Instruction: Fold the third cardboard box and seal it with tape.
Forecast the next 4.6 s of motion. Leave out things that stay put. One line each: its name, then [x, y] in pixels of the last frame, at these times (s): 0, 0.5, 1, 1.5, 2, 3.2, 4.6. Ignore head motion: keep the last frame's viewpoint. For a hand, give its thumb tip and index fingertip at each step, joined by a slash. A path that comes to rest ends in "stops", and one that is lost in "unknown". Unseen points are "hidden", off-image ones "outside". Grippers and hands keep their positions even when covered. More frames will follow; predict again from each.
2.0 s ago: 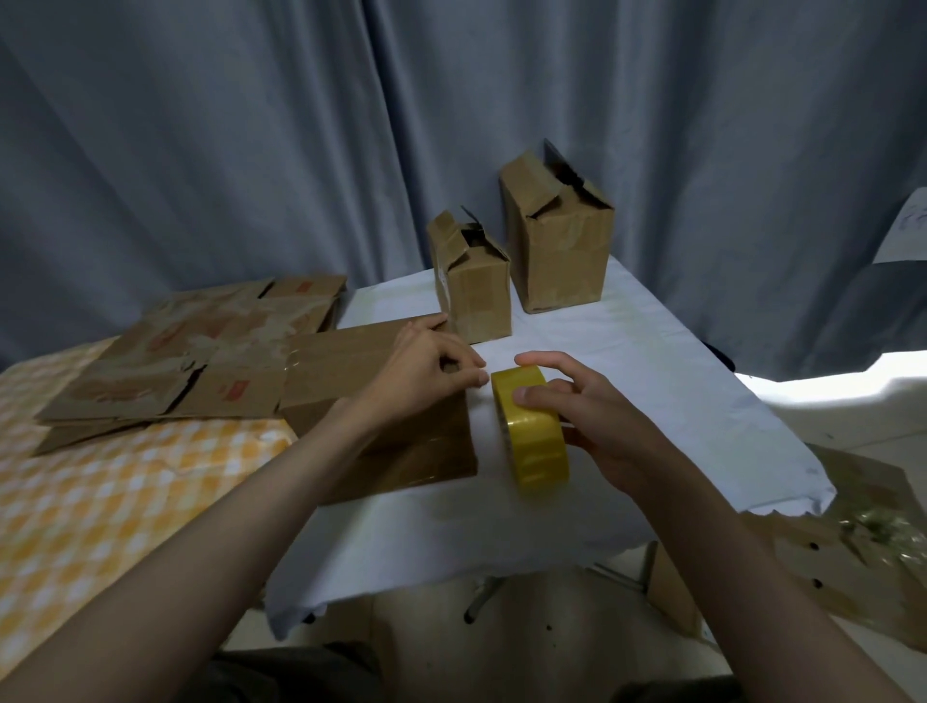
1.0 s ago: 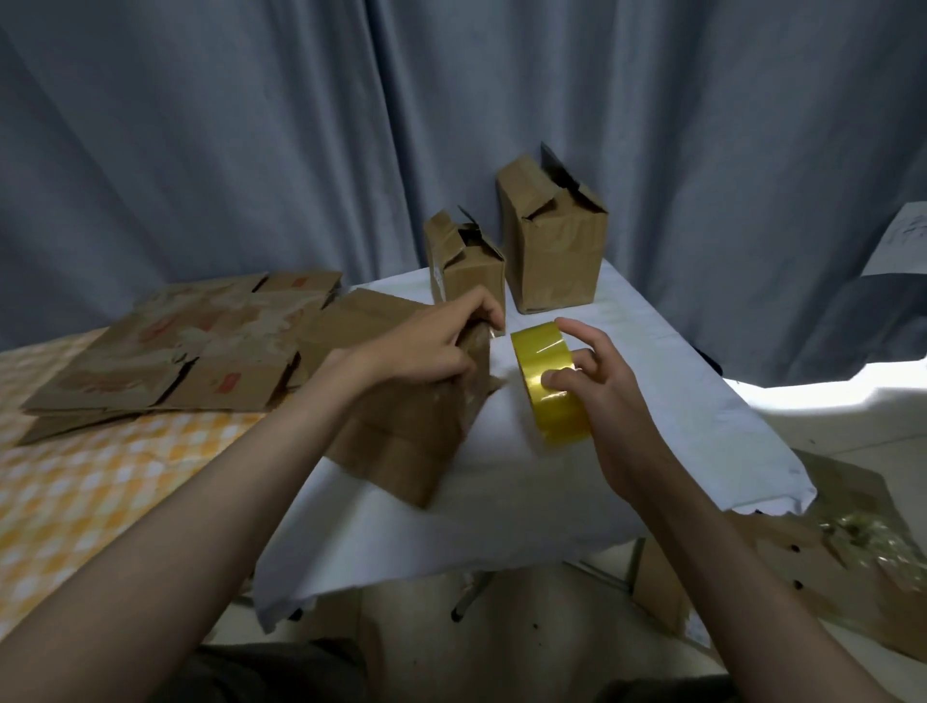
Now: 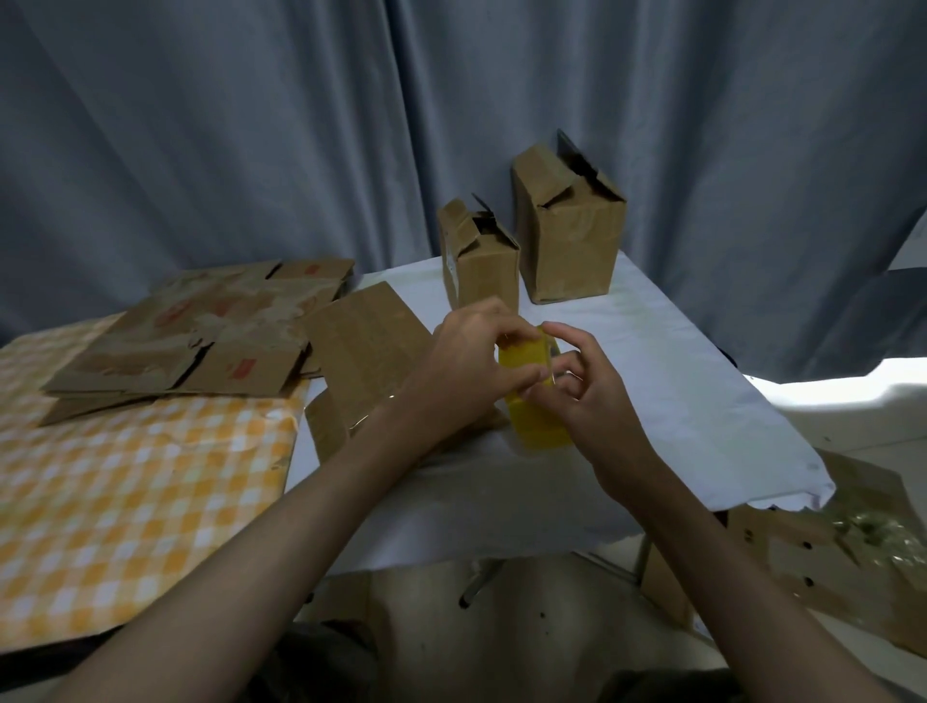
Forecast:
small cardboard box with white sticker: [380, 370] [380, 370] [380, 370] [380, 370] [380, 370] [380, 370] [409, 441]
yellow roll of packing tape: [533, 391] [540, 393] [564, 407] [469, 300] [462, 343] [492, 332] [513, 356]
left hand: [546, 366]/[541, 333] [521, 324]/[526, 328] [469, 257]/[473, 261] [331, 275]/[337, 276] [355, 320]/[360, 316] [348, 335]/[346, 319] [475, 370]/[439, 308]
right hand: [524, 376]/[544, 324] [534, 357]/[554, 313] [528, 342]/[550, 322] [476, 323]/[476, 277] [443, 360]/[478, 333] [495, 306]/[461, 274] [534, 341]/[504, 301]

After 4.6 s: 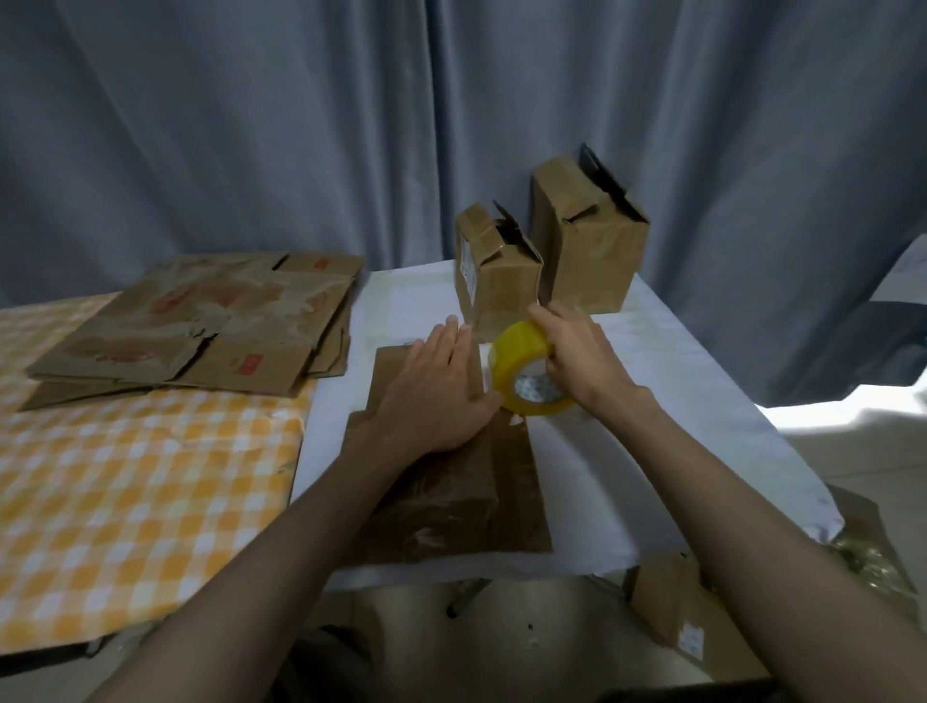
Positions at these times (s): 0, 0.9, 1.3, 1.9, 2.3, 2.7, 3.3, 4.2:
small cardboard box with white sticker: [439, 457] [440, 452] [427, 455] [427, 455] [427, 455] [427, 455] [435, 452] [458, 449]
yellow roll of packing tape: [533, 370] [545, 366] [535, 368] [548, 362] [544, 364] [540, 364] [558, 366] [563, 365]
small pink box cutter: hidden [628, 381] [562, 341] [512, 351] [610, 358] [609, 412] [609, 412] hidden
left hand: [502, 384]/[465, 317] [519, 355]/[473, 321] [515, 375]/[521, 325] [511, 380]/[520, 328] [512, 382]/[519, 321] [513, 382]/[521, 322] [487, 338]/[493, 331] [570, 349]/[551, 313]
right hand: [555, 356]/[528, 314] [615, 380]/[609, 379] [552, 332]/[553, 316] [512, 338]/[515, 339] [591, 377]/[600, 368] [548, 376]/[544, 294] [584, 364]/[567, 325] [537, 387]/[579, 368]

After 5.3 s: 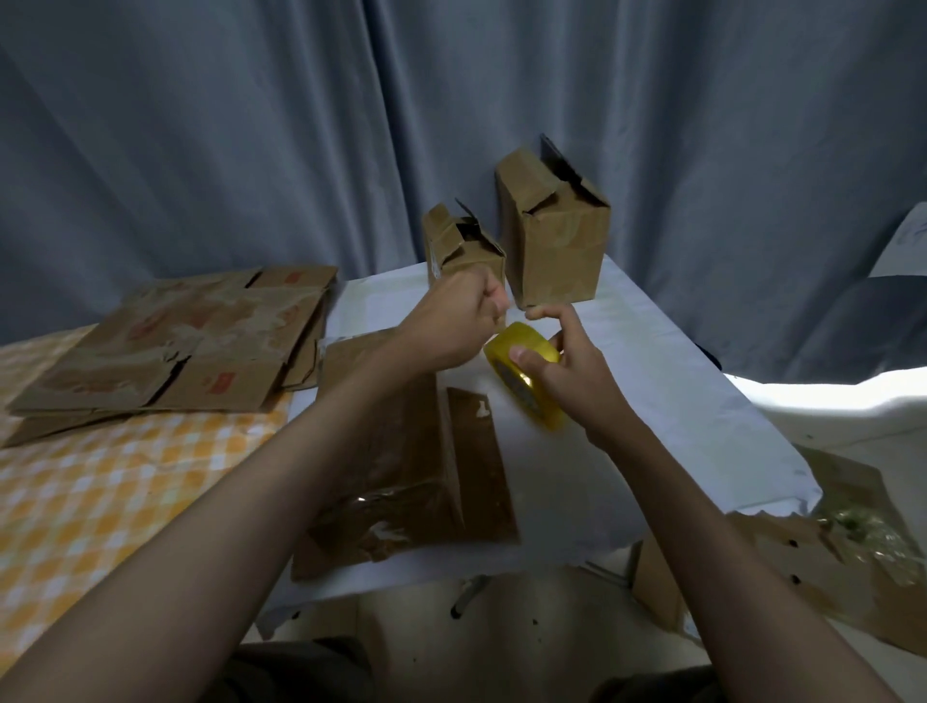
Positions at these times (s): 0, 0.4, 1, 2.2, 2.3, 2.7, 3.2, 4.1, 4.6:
left hand: [489, 300]/[501, 308] [480, 294]/[487, 303] [488, 294]/[491, 294] [492, 320]/[498, 300] [491, 324]/[498, 302] [496, 327]/[497, 315] [510, 342]/[505, 321] [509, 331]/[506, 327] [503, 330]/[503, 311]
right hand: [514, 343]/[526, 314] [517, 347]/[519, 333] [505, 359]/[505, 327] [523, 372]/[528, 320] [520, 374]/[527, 322] [511, 374]/[520, 323] [522, 380]/[526, 329] [523, 373]/[533, 327] [517, 371]/[531, 326]

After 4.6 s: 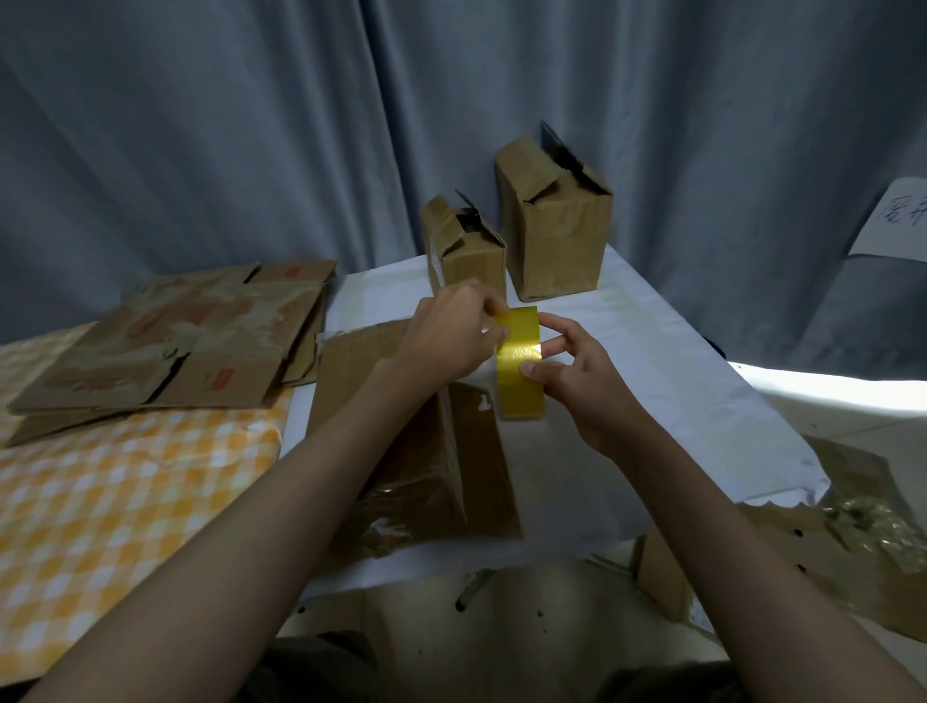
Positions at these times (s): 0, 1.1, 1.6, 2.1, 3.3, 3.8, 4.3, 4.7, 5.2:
yellow roll of packing tape: [519, 362] [521, 364] [522, 364] [522, 365] [513, 368] [507, 371] stops
left hand: [505, 322]/[504, 303] [510, 323]/[505, 311] [509, 324]/[506, 315] [504, 320]/[504, 314] [480, 317]/[485, 321] [462, 320]/[464, 327] [479, 342]/[466, 332] [473, 337]/[463, 336] [470, 328]/[465, 328]
right hand: [520, 363]/[534, 318] [521, 362]/[536, 316] [523, 364]/[536, 319] [517, 363]/[537, 319] [510, 376]/[528, 321] [499, 380]/[516, 322] [495, 383]/[510, 324] stops

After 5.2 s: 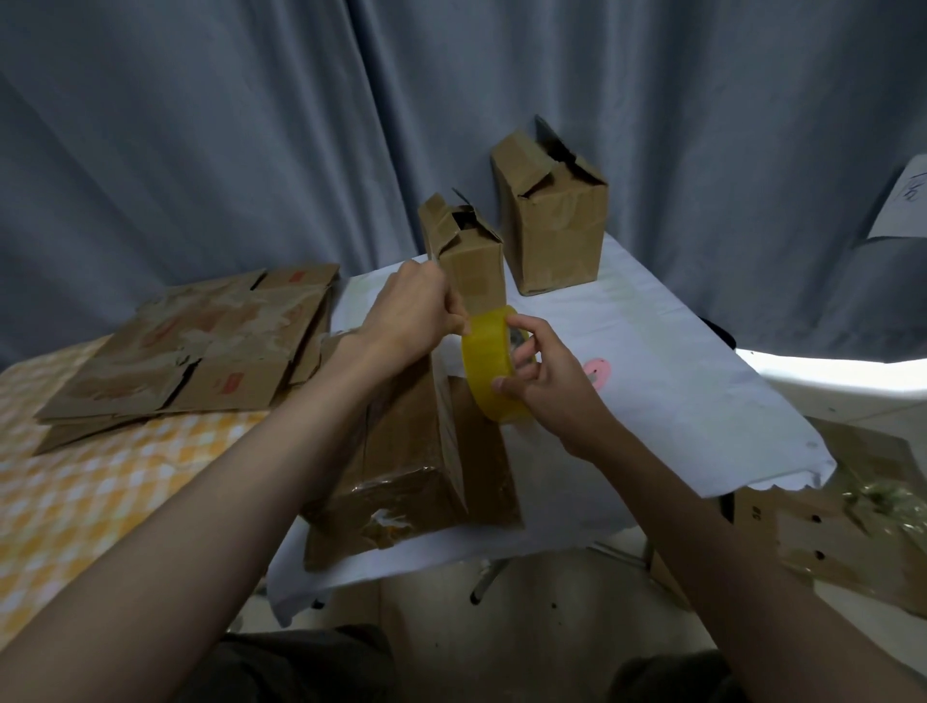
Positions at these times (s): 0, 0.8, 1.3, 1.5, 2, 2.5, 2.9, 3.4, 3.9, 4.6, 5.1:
small cardboard box with white sticker: [401, 439] [401, 439] [401, 439] [401, 439] [401, 439] [401, 439] [398, 435] [360, 437] [337, 436] [349, 428] [344, 438]
yellow roll of packing tape: [497, 364] [509, 356] [513, 364] [514, 366] [525, 362] [518, 366] [512, 358] [530, 357] [507, 366] stops
left hand: [466, 323]/[461, 323] [489, 314]/[477, 309] [483, 277]/[477, 278] [485, 309]/[471, 275] [474, 269]/[462, 237] [472, 293]/[472, 275] [474, 308]/[447, 266] [379, 324]/[384, 308] [378, 330]/[336, 317] [351, 331]/[346, 333] [336, 344]/[352, 350]
right hand: [490, 378]/[506, 317] [509, 353]/[524, 305] [501, 340]/[520, 304] [505, 344]/[521, 309] [512, 329]/[522, 317] [511, 347]/[523, 339] [508, 353]/[531, 324] [496, 374]/[494, 345] [421, 306]/[431, 303] [411, 311]/[418, 304] [410, 314]/[407, 345]

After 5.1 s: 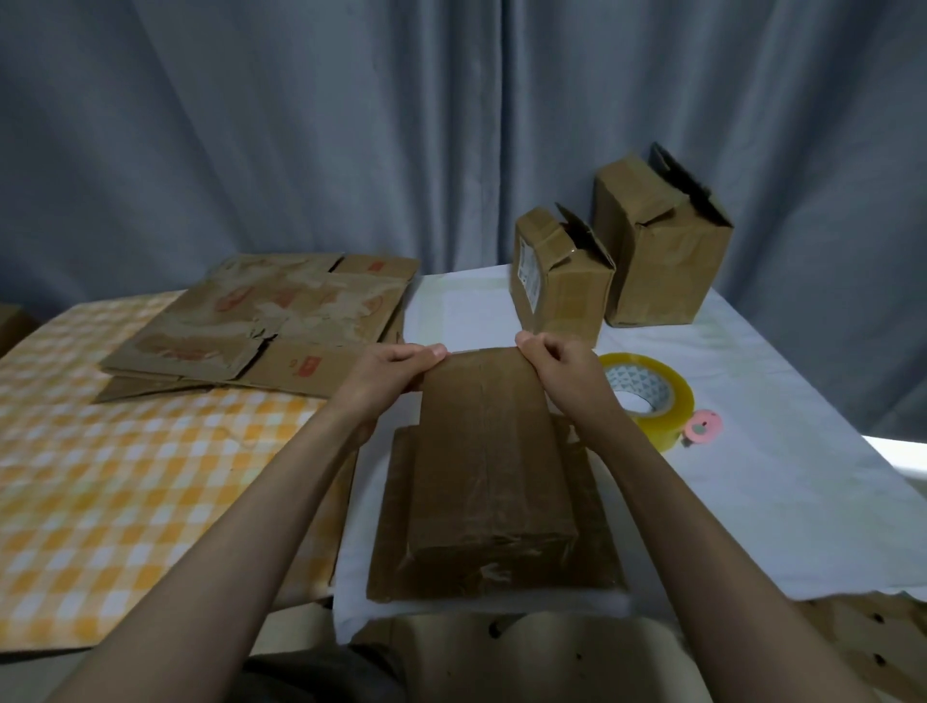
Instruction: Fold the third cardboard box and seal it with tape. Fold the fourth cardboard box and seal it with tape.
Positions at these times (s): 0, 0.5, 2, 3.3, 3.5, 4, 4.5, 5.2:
small cardboard box with white sticker: [490, 464] [495, 467] [489, 483] [448, 359] [443, 341] [468, 431] [466, 424] [469, 324]
left hand: [442, 348]/[454, 357] [488, 352]/[489, 345] [587, 587]/[552, 437] [395, 206]/[403, 227] [444, 363]/[397, 285] [437, 407]/[380, 354] [480, 440]/[450, 366] [474, 355]/[438, 291]
right hand: [522, 329]/[513, 362] [511, 341]/[503, 350] [519, 357]/[514, 358] [526, 218]/[526, 226] [505, 356]/[530, 272] [524, 415]/[557, 365] [502, 410]/[494, 373] [512, 337]/[515, 297]

